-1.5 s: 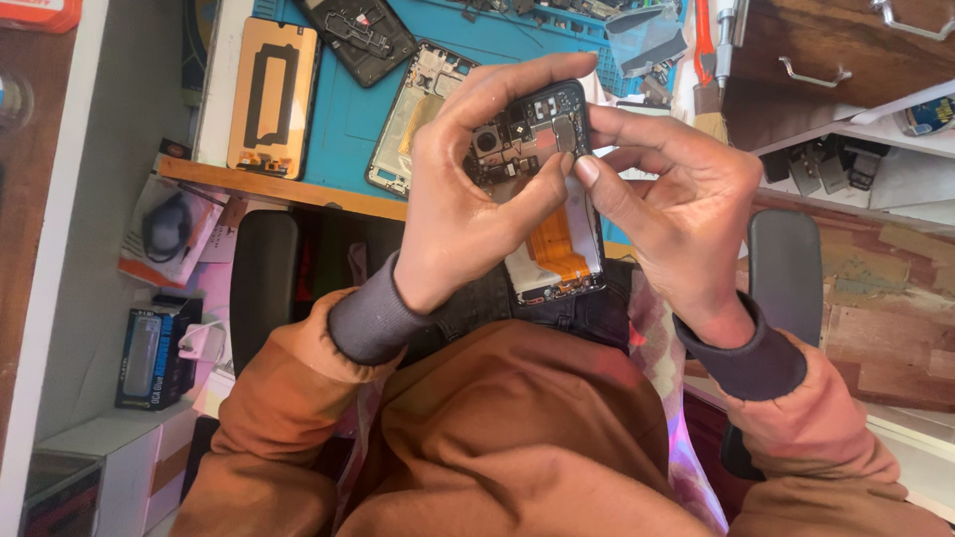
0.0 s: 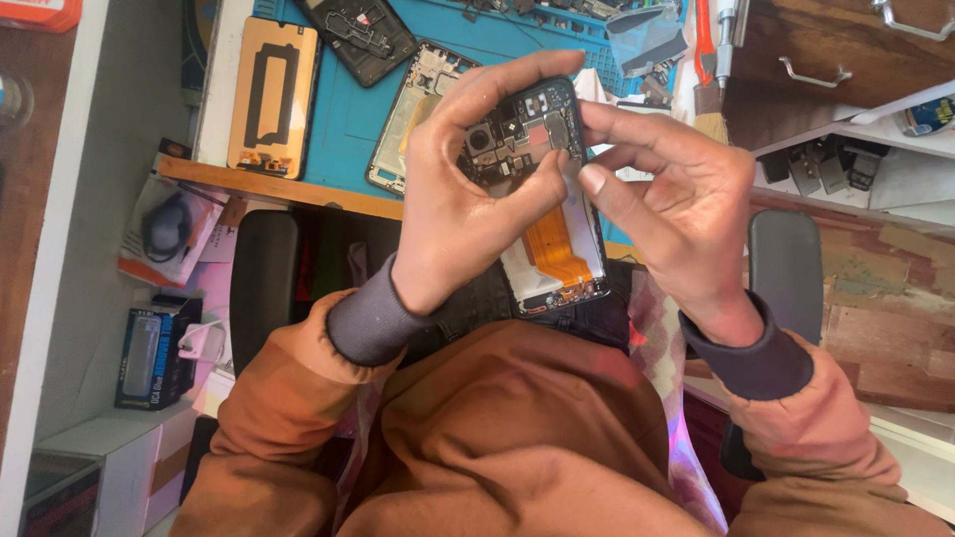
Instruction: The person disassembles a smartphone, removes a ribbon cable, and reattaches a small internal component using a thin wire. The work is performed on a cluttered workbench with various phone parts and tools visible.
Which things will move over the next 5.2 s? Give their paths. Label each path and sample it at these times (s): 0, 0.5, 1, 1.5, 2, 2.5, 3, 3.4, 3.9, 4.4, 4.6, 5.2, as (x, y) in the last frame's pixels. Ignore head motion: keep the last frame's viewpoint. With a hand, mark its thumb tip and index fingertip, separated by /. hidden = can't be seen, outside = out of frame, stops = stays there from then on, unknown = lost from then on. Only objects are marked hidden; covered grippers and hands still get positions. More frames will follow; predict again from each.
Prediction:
opened smartphone with orange ribbon cable: (540, 198) (534, 195) (534, 200) (540, 215) (535, 212) (543, 221) (553, 221) (549, 228) (561, 234) (545, 232) (537, 229) (557, 237)
left hand: (559, 164)/(561, 77) (553, 162)/(556, 79) (552, 172)/(560, 84) (552, 165)/(548, 87) (558, 178)/(547, 107) (567, 181)/(566, 110) (550, 165)/(566, 106) (542, 166)/(559, 102) (543, 191)/(572, 117) (528, 165)/(537, 100) (530, 161)/(530, 94) (492, 120)/(558, 112)
right hand: (588, 176)/(592, 106) (581, 174)/(585, 106) (582, 174)/(587, 122) (583, 193)/(588, 117) (584, 182)/(583, 130) (592, 181)/(592, 146) (584, 178)/(587, 140) (590, 189)/(589, 133) (585, 189)/(580, 156) (585, 194)/(568, 146) (574, 197)/(568, 137) (578, 198)/(562, 143)

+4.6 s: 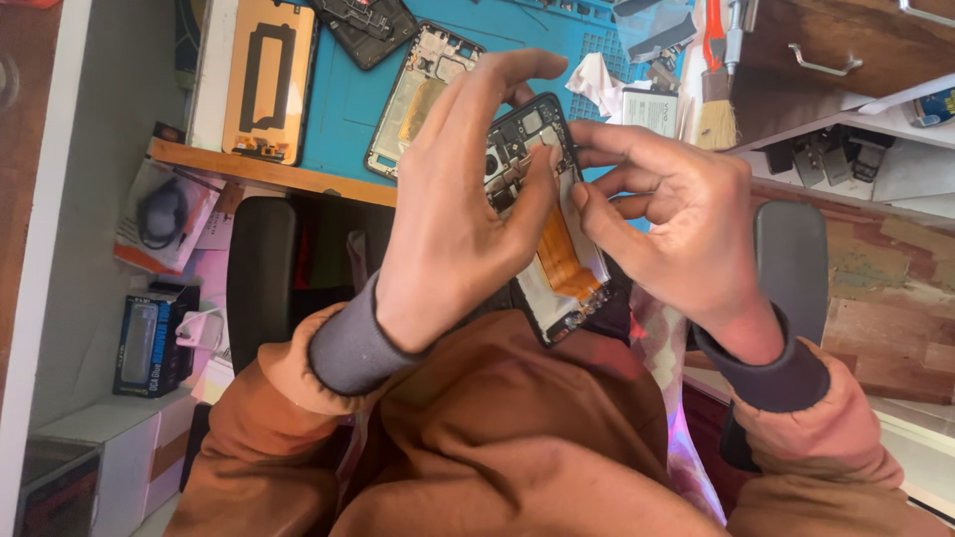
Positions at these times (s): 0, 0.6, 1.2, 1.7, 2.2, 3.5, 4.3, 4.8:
opened smartphone with orange ribbon cable: (545, 221) (565, 229) (469, 215) (493, 244) (524, 279) (513, 280) (409, 181) (435, 187)
left hand: (540, 150)/(543, 79) (504, 105)/(570, 99) (359, 75)/(445, 113) (405, 151)/(482, 150) (473, 210)/(526, 192) (463, 188)/(519, 200) (298, 77)/(387, 99) (381, 90)/(418, 105)
right hand: (583, 189)/(578, 127) (587, 190)/(571, 132) (550, 276)/(513, 193) (534, 261)/(520, 222) (535, 242)/(544, 251) (538, 238)/(543, 251) (567, 134)/(574, 116) (561, 115)/(557, 107)

